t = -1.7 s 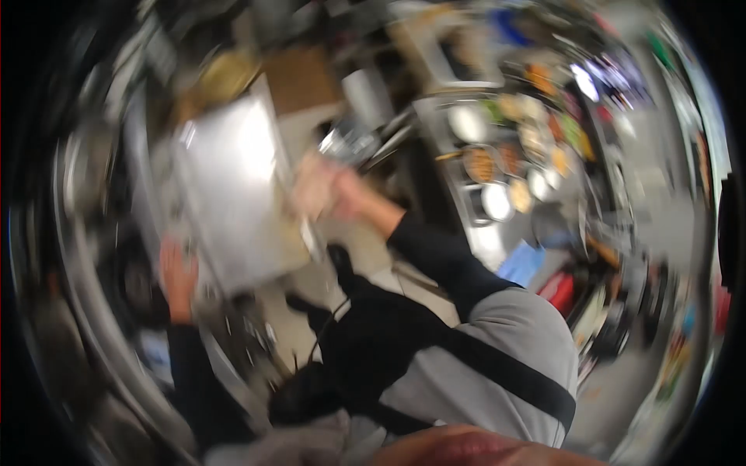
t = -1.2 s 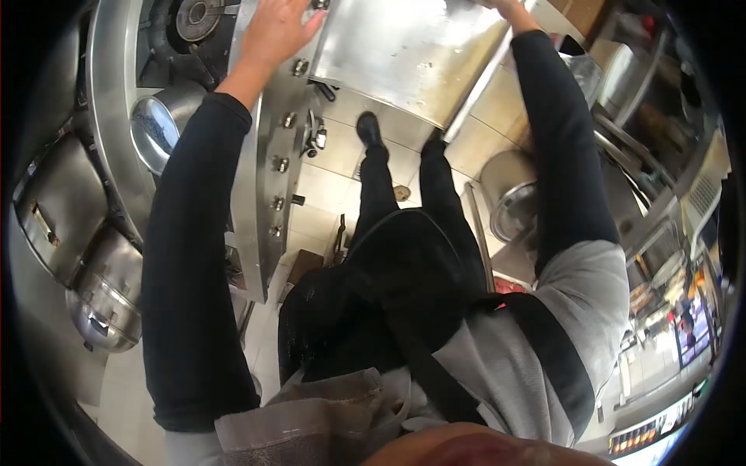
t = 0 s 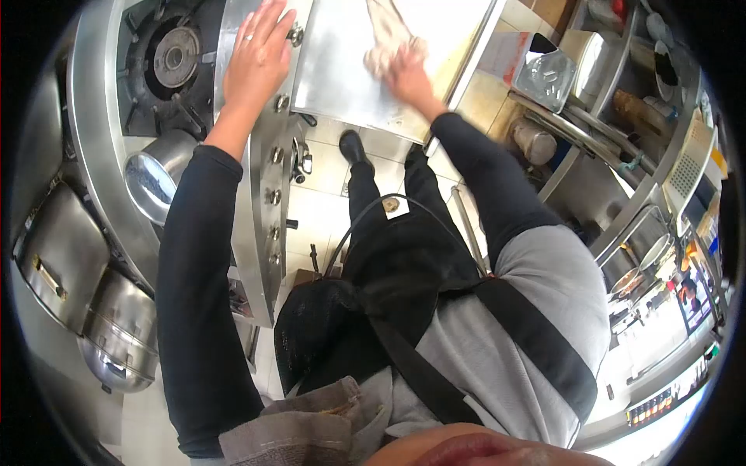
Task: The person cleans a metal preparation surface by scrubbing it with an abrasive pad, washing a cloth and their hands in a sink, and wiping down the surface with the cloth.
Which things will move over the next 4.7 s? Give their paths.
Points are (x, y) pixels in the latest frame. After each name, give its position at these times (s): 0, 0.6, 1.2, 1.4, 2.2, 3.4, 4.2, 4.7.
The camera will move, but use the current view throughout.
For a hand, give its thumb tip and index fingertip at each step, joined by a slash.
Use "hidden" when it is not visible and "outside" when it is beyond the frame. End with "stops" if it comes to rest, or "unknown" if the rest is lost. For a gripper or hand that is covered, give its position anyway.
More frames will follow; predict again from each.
beige cleaning cloth: (388, 37) (424, 10) (433, 65) (427, 82) (406, 108) (421, 96) (429, 89) (427, 95)
left hand: (283, 40)/(293, 11) (284, 40)/(298, 8) (290, 40)/(300, 9) (294, 40)/(297, 10) (299, 52)/(293, 19) (297, 52)/(295, 25) (301, 46)/(300, 29) (300, 45)/(296, 36)
right hand: (387, 73)/(393, 54) (435, 3)/outside (436, 87)/(440, 86) (436, 88)/(437, 85) (399, 115)/(387, 103) (427, 93)/(431, 79) (437, 82)/(440, 75) (434, 93)/(441, 88)

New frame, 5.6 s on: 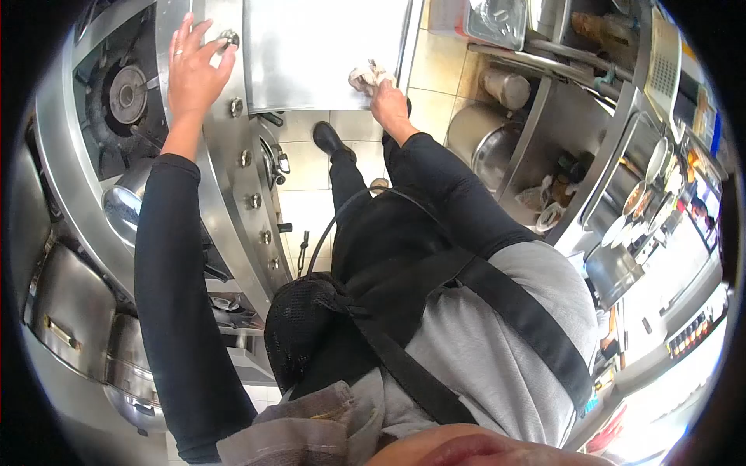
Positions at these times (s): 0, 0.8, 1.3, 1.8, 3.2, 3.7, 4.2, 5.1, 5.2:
beige cleaning cloth: (368, 78) (374, 89) (376, 96) (361, 97) (357, 56) (362, 54) (370, 88) (278, 91) (305, 101)
left hand: (230, 45)/(224, 39) (221, 56)/(224, 44) (236, 51)/(226, 39) (240, 45)/(228, 23) (235, 51)/(226, 32) (229, 55)/(222, 35) (230, 56)/(226, 37) (234, 51)/(232, 33) (234, 51)/(232, 34)
right hand: (378, 92)/(387, 87) (387, 93)/(379, 80) (375, 110)/(386, 108) (365, 104)/(386, 85) (350, 68)/(364, 42) (366, 66)/(373, 53) (366, 99)/(386, 93) (298, 103)/(300, 92) (323, 109)/(327, 96)

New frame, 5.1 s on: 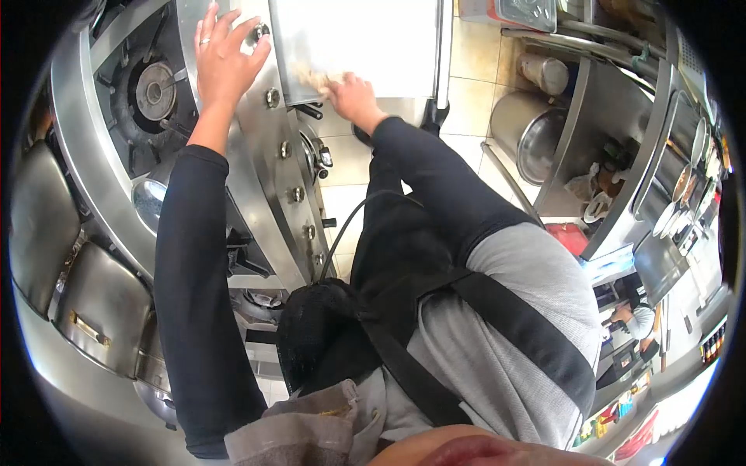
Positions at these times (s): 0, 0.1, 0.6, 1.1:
beige cleaning cloth: (315, 80) (344, 89) (368, 79) (388, 89)
left hand: (265, 35)/(261, 18) (265, 36)/(261, 19) (259, 44)/(251, 27) (258, 40)/(251, 30)
right hand: (337, 91)/(338, 81) (364, 96)/(367, 83) (369, 87)/(375, 79) (409, 95)/(402, 90)

